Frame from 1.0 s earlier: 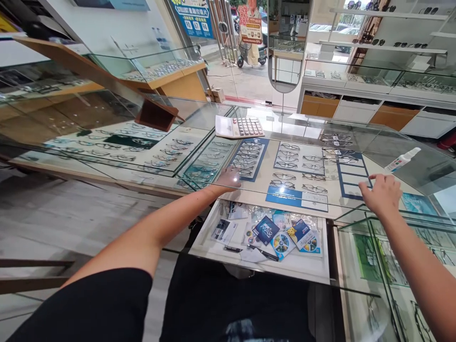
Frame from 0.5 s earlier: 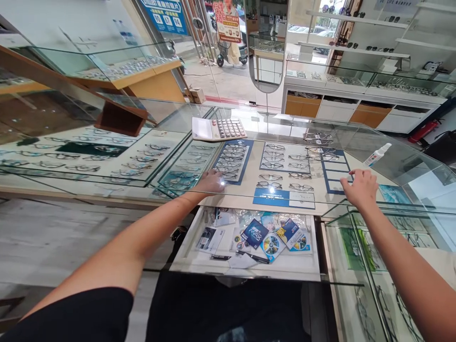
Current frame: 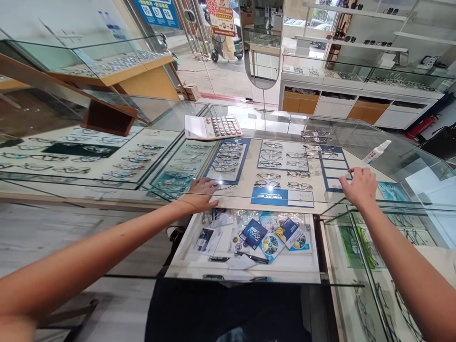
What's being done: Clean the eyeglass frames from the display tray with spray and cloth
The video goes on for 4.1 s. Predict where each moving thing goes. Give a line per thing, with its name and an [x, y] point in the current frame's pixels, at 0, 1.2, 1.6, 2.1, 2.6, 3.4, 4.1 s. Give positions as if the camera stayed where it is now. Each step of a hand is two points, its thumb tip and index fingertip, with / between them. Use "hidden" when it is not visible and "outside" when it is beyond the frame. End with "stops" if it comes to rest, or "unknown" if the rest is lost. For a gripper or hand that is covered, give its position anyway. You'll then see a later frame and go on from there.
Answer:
round thin-rimmed eyeglasses: [299, 185] [299, 185] [299, 185] [297, 189] [295, 186] [295, 182] [299, 196]
left hand: [217, 199]/[220, 189] [302, 159]/[296, 159] [301, 159]/[297, 159] [292, 187]/[290, 188] [298, 188]/[295, 185] [294, 186]/[292, 187] [292, 213]/[286, 216]
right hand: [342, 175]/[348, 172] [345, 187]/[351, 183] [345, 185]/[350, 182] [340, 179]/[345, 175] [336, 177]/[341, 173] stops

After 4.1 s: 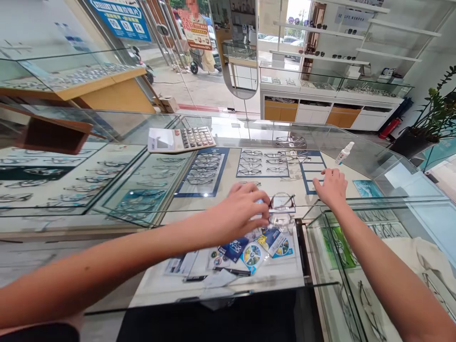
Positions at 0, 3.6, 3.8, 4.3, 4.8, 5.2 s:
thin metal eyeglasses: hidden [276, 191] [275, 223] [263, 157] [266, 154] [267, 153]
left hand: [268, 220]/[264, 224] [276, 195]/[274, 195] [266, 229]/[263, 228] [259, 161]/[252, 161] [258, 156]/[254, 155] [258, 156]/[254, 156]

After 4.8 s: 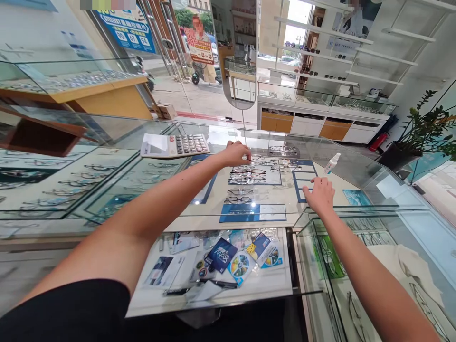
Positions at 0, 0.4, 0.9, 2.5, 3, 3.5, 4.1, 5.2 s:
black-armed eyeglasses: hidden hidden hidden hidden hidden hidden [266, 261] [250, 152]
right hand: [306, 185]/[310, 183] [306, 185]/[310, 182] [307, 185]/[311, 182] [311, 192]/[315, 188] [311, 194]/[315, 191] [309, 190]/[312, 187] [308, 185]/[312, 183] [308, 185]/[312, 182]

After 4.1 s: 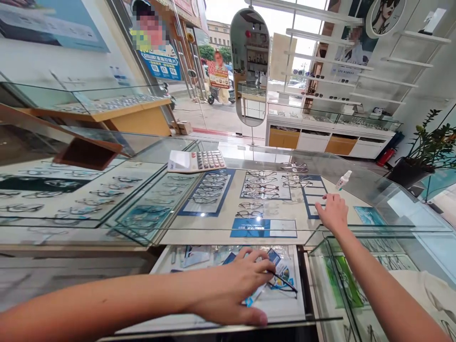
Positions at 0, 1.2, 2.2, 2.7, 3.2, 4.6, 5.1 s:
white desk calculator: [197, 161] [197, 161] [199, 149] [375, 135] [426, 226] [401, 229] [401, 229]
black-armed eyeglasses: [281, 281] [263, 167] stops
left hand: [268, 317]/[279, 283] [250, 171]/[249, 170] [180, 146]/[187, 150] [327, 135]/[329, 141] [394, 216]/[392, 219] [260, 241]/[253, 250] [250, 214]/[248, 213]
right hand: [319, 201]/[322, 198] [318, 201]/[322, 198] [319, 199]/[323, 197] [316, 200]/[320, 197] [309, 201]/[314, 198] [318, 199]/[323, 196] [319, 199]/[323, 197]

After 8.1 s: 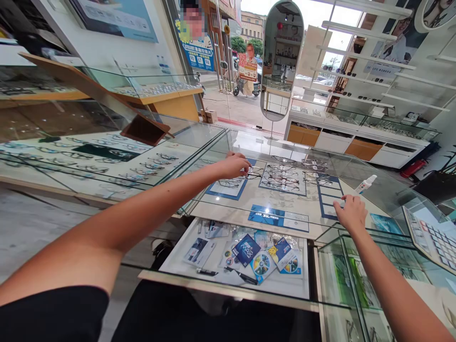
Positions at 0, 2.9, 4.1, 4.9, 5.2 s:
dark-rimmed eyeglasses: [252, 173] [258, 181] stops
dark wire eyeglasses: hidden [276, 190] [262, 162] stops
left hand: [247, 174]/[244, 176] [218, 158]/[206, 150] [215, 163]/[205, 155] [214, 163]/[204, 155] unknown
right hand: [336, 200]/[341, 198] [267, 197]/[267, 197] [260, 161]/[260, 166] [260, 163]/[260, 166] [260, 165]/[260, 168]

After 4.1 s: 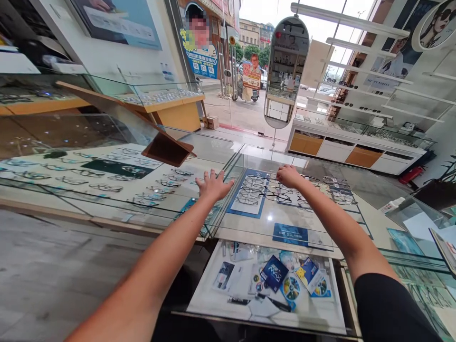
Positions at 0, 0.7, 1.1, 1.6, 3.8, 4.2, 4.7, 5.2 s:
slim metal eyeglasses: hidden hidden hidden hidden hidden [262, 229] [277, 187] [279, 166]
right hand: [278, 177]/[277, 181] [277, 178]/[276, 181] [277, 180]/[276, 183] [263, 185]/[264, 186] unknown

